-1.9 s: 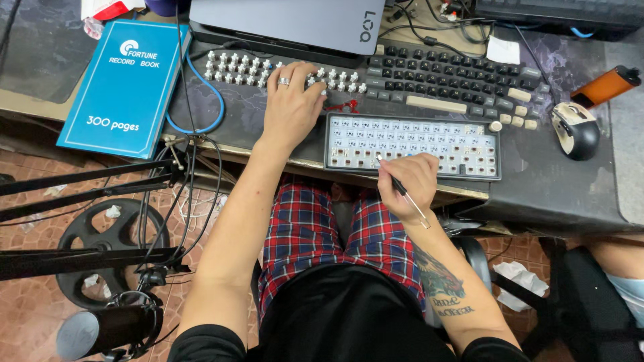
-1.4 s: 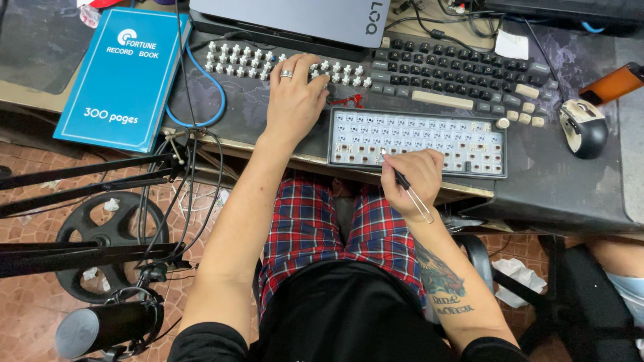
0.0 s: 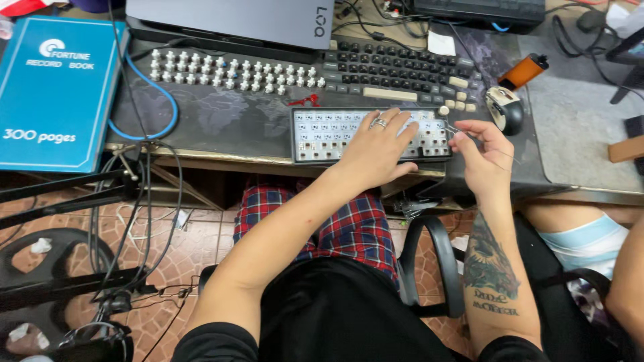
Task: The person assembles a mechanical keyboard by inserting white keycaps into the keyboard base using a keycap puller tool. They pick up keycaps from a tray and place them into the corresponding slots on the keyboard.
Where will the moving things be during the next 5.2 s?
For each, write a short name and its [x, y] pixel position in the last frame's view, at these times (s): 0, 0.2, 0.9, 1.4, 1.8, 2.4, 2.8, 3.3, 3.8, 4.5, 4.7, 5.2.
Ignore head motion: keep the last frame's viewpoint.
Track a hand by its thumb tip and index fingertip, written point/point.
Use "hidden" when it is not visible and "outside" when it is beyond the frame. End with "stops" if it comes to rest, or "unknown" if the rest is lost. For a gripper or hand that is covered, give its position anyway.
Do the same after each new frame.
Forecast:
black-handled wire keycap and switch puller: [471, 139] [473, 146] [453, 128] [448, 125] [442, 125] [441, 122] stops
left hand: [413, 167]/[413, 120] [419, 169]/[401, 103] stops
right hand: [456, 135]/[457, 126] [451, 143]/[454, 133] [434, 135]/[433, 128] [427, 138]/[429, 128] [422, 137]/[426, 128] [421, 137]/[423, 128] [421, 138]/[424, 128] [422, 138]/[425, 127] [422, 138]/[426, 128] [423, 137]/[426, 126] [422, 137]/[424, 120] [422, 138]/[423, 120]

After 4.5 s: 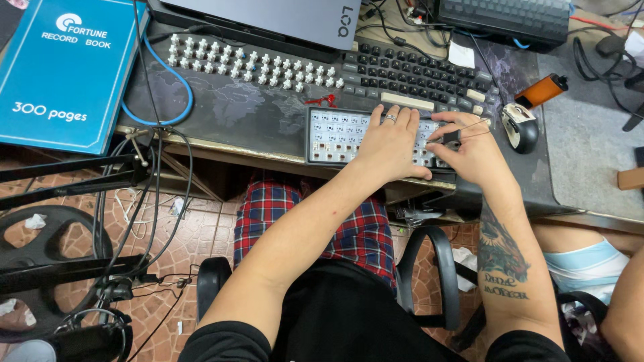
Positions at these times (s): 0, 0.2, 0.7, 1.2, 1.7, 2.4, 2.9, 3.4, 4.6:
black-handled wire keycap and switch puller: [451, 136] [450, 134] [449, 134] [449, 133] [481, 136] [427, 139] [418, 134] [419, 140] [408, 150]
white keyboard switch: hidden hidden hidden hidden [444, 133] [388, 134] [378, 128] hidden hidden
left hand: [425, 180]/[411, 109] [425, 179]/[411, 109] [425, 180]/[410, 110] [425, 180]/[410, 110] [426, 174]/[418, 105] [382, 142]/[387, 130] [370, 141]/[373, 124] [332, 95]/[330, 85] [344, 109]/[330, 104]
right hand: [431, 149]/[434, 139] [430, 149]/[433, 132] [430, 149]/[432, 133] [429, 148]/[433, 133] [445, 140]/[452, 130] [394, 142]/[397, 133] [397, 123]/[391, 125] [396, 129]/[392, 130] [384, 141]/[381, 142]

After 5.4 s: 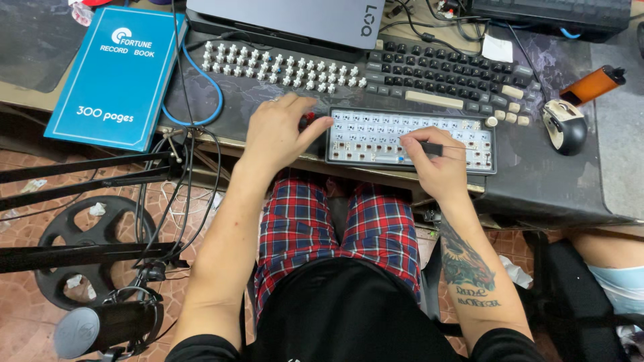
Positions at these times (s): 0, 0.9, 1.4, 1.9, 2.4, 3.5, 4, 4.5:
black-handled wire keycap and switch puller: [432, 148] [515, 141] [508, 145] [500, 149] [513, 148] [508, 146] [507, 148] [504, 136]
left hand: [334, 125]/[316, 107] [405, 172]/[406, 106] [454, 173]/[445, 119] [454, 173]/[445, 121] [449, 174]/[445, 116] [448, 147]/[445, 87] [451, 167]/[459, 128] [450, 170]/[458, 128]
right hand: [406, 142]/[405, 140] [488, 138]/[491, 132] [484, 140]/[483, 135] [477, 151]/[481, 140] [483, 150]/[490, 137] [479, 147]/[484, 138] [478, 147]/[485, 137] [479, 142]/[480, 132]

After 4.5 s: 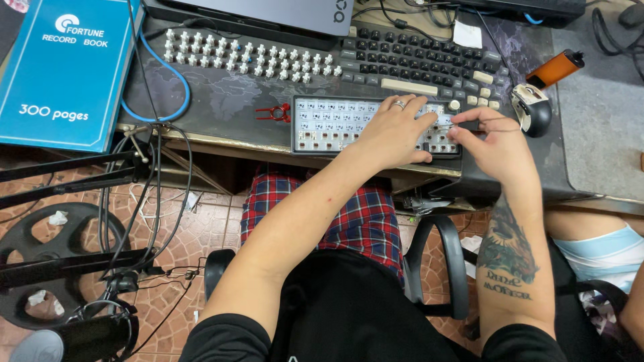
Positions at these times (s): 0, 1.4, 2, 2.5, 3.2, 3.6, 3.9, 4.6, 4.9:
black-handled wire keycap and switch puller: [477, 127] [463, 115] stops
right hand: [453, 133]/[454, 123] [438, 132]/[443, 123] stops

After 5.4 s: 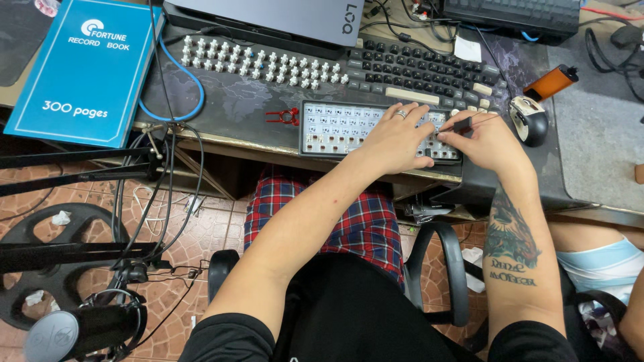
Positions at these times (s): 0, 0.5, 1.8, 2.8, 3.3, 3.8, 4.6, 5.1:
black-handled wire keycap and switch puller: [462, 124] [461, 124] [462, 126] [459, 125] [494, 112] [475, 104] [418, 100] [411, 118]
white keyboard switch: hidden hidden hidden hidden [454, 118] [430, 111] [370, 98] [357, 88]
left hand: [428, 165]/[430, 129] [428, 166]/[430, 130] [428, 165]/[429, 130] [427, 168]/[429, 131] [427, 167]/[427, 130] [421, 139]/[418, 111] [368, 103]/[363, 93] [325, 86]/[326, 80]
right hand: [441, 138]/[446, 130] [441, 139]/[446, 131] [442, 139]/[445, 132] [440, 138]/[443, 130] [471, 120]/[475, 115] [443, 115]/[447, 106] [400, 89]/[396, 93] [389, 116]/[387, 116]

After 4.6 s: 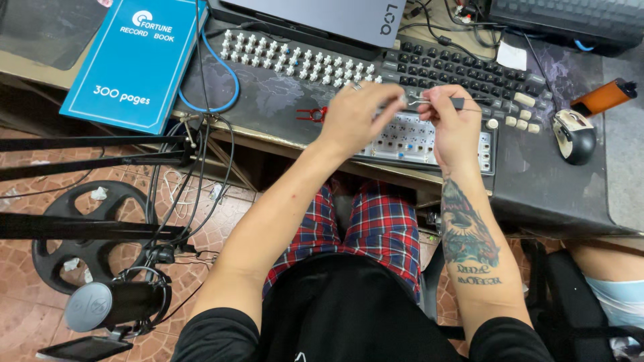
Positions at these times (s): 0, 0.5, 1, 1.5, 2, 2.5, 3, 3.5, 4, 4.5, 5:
black-handled wire keycap and switch puller: [454, 104] [445, 122] [449, 127] [500, 129] [501, 161] [498, 161] [474, 156] [467, 155] stops
white keyboard switch: [402, 100] [391, 90] [380, 80] [369, 70] stops
left hand: [400, 104]/[397, 94] [360, 86]/[361, 80] [357, 80]/[359, 81] [369, 89]/[362, 81] [358, 87]/[358, 80] [362, 88]/[365, 76] [373, 147]/[362, 116] [371, 150]/[360, 121] stops
right hand: [436, 92]/[431, 96] [422, 118]/[420, 119] [426, 124]/[425, 124] [479, 115]/[478, 117] [495, 145]/[495, 137] [492, 147]/[491, 139] [467, 146]/[471, 133] [454, 145]/[461, 138] stops

